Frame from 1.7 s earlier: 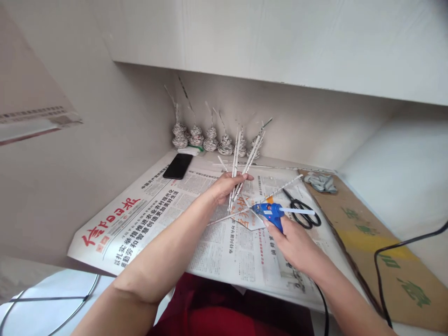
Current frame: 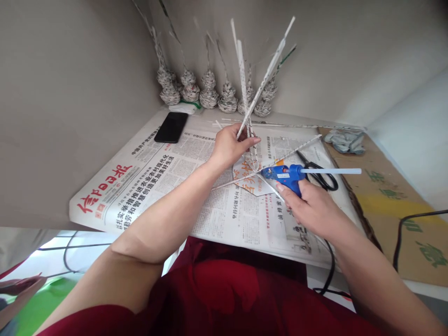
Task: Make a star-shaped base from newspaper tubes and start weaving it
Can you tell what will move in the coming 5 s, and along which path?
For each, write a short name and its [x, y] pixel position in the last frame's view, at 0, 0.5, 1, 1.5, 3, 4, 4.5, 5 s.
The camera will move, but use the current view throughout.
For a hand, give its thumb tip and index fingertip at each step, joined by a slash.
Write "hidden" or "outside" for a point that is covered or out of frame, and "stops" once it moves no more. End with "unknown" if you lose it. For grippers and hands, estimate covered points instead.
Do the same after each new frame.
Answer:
rolled newspaper tubes: [253, 103] [258, 102] [261, 100] [269, 101] [303, 103] [284, 154] [282, 161] [282, 156]
rolled newspaper tube: hidden hidden hidden hidden [327, 167] [244, 241] stops
left hand: [261, 138]/[252, 139] [263, 140]/[254, 141] [267, 140]/[257, 141] [271, 144]/[256, 146] [286, 143]/[280, 150] [257, 180]/[265, 157] [256, 182]/[264, 158] [257, 168]/[262, 159]

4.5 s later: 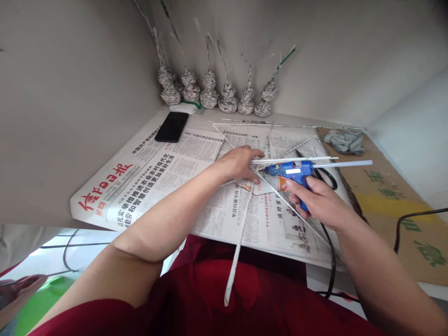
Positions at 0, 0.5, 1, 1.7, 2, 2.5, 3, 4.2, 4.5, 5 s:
blue hot glue gun: [295, 173] [291, 173] [291, 175] [289, 176] [290, 175] [297, 175] [290, 175] [291, 171] [289, 173] [285, 173]
rolled newspaper tubes: [281, 161] [281, 156] [271, 142] [265, 142] [267, 140] [267, 142] [268, 139] [268, 124] [278, 106] [265, 113]
rolled newspaper tube: hidden hidden hidden [267, 119] [266, 124] [263, 137] [259, 147] stops
left hand: [256, 181]/[264, 157] [257, 168]/[261, 158] [261, 159]/[252, 159] [257, 160]/[251, 160] [255, 160]/[251, 160] [257, 161]/[251, 158] [257, 162]/[247, 159] [262, 138]/[255, 149] [262, 128]/[264, 139] [264, 134]/[261, 141]

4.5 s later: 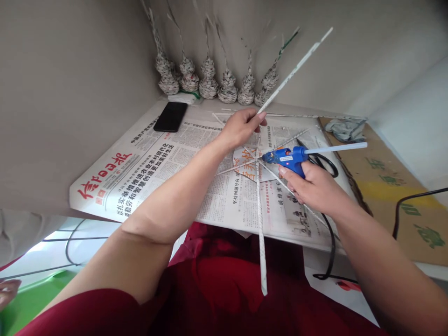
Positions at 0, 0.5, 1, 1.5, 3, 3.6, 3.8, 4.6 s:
rolled newspaper tubes: [280, 88] [267, 97] [253, 80] [250, 81] [264, 75] [255, 79] [256, 80] [260, 82]
left hand: [263, 112]/[265, 125] [266, 118]/[262, 127] [258, 110]/[255, 119] [255, 110]/[257, 109] [266, 120]/[262, 121] [266, 120]/[261, 117] [267, 121]/[262, 117] [271, 122]/[266, 120]
right hand: [278, 168]/[286, 178] [279, 167]/[285, 178] [279, 168]/[283, 178] [279, 170]/[284, 179] [281, 168]/[291, 180] [280, 167]/[292, 178] [280, 167]/[292, 178] [282, 169]/[295, 182]

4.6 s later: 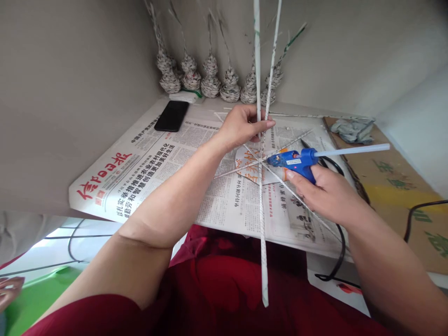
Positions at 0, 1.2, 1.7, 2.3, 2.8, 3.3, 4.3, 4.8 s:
rolled newspaper tubes: [264, 82] [269, 80] [264, 83] [248, 89] [230, 93] [205, 142] [205, 148] [205, 148]
rolled newspaper tube: hidden hidden [347, 119] [343, 176] stops
left hand: [275, 124]/[270, 121] [278, 134]/[275, 129] [274, 135]/[273, 130] [270, 134]/[268, 130] [280, 137]/[261, 151] [249, 158]/[254, 157] stops
right hand: [286, 173]/[300, 186] [283, 176]/[287, 179] [284, 176]/[288, 179] [283, 175]/[290, 183] [282, 175]/[289, 184] [283, 175]/[292, 183] [287, 170]/[297, 180] [281, 171]/[290, 181]

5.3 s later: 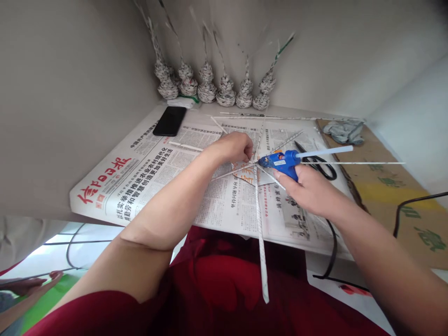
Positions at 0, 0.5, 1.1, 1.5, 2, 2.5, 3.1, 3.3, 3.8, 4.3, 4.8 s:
blue hot glue gun: [285, 162] [286, 159] [281, 159] [276, 169] [272, 173] [260, 184] [276, 164] [276, 164] [284, 163] [390, 172] outside
left hand: [244, 161]/[248, 159] [244, 161]/[248, 159] [243, 161]/[248, 159] [244, 161]/[248, 158] [244, 161]/[248, 158] [244, 161]/[248, 158] [244, 161]/[248, 158] [244, 161]/[248, 158] [244, 162]/[248, 158] [253, 150]/[245, 154] [252, 154]/[245, 156]
right hand: [275, 172]/[283, 182] [281, 168]/[288, 180] [276, 170]/[283, 180] [272, 177]/[281, 186] [276, 182]/[281, 178] [296, 179]/[281, 180] [278, 167]/[283, 178] [276, 169]/[288, 179] [282, 165]/[293, 178] [367, 169]/[358, 184] [409, 172]/[389, 178]

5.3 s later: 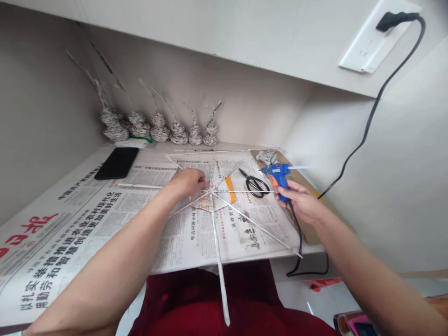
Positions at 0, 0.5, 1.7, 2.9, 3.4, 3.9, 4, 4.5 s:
blue hot glue gun: [279, 175] [313, 180] [303, 187] stops
left hand: [207, 186]/[201, 187] [207, 186]/[201, 188] [207, 186]/[200, 188] [214, 165]/[205, 172] [204, 148]/[202, 157] [242, 214]/[236, 213] [250, 237]/[245, 234] [270, 271]/[270, 256]
right hand: [276, 189]/[275, 185] [309, 192]/[308, 186] [311, 197]/[306, 184] [279, 207]/[278, 207] unknown

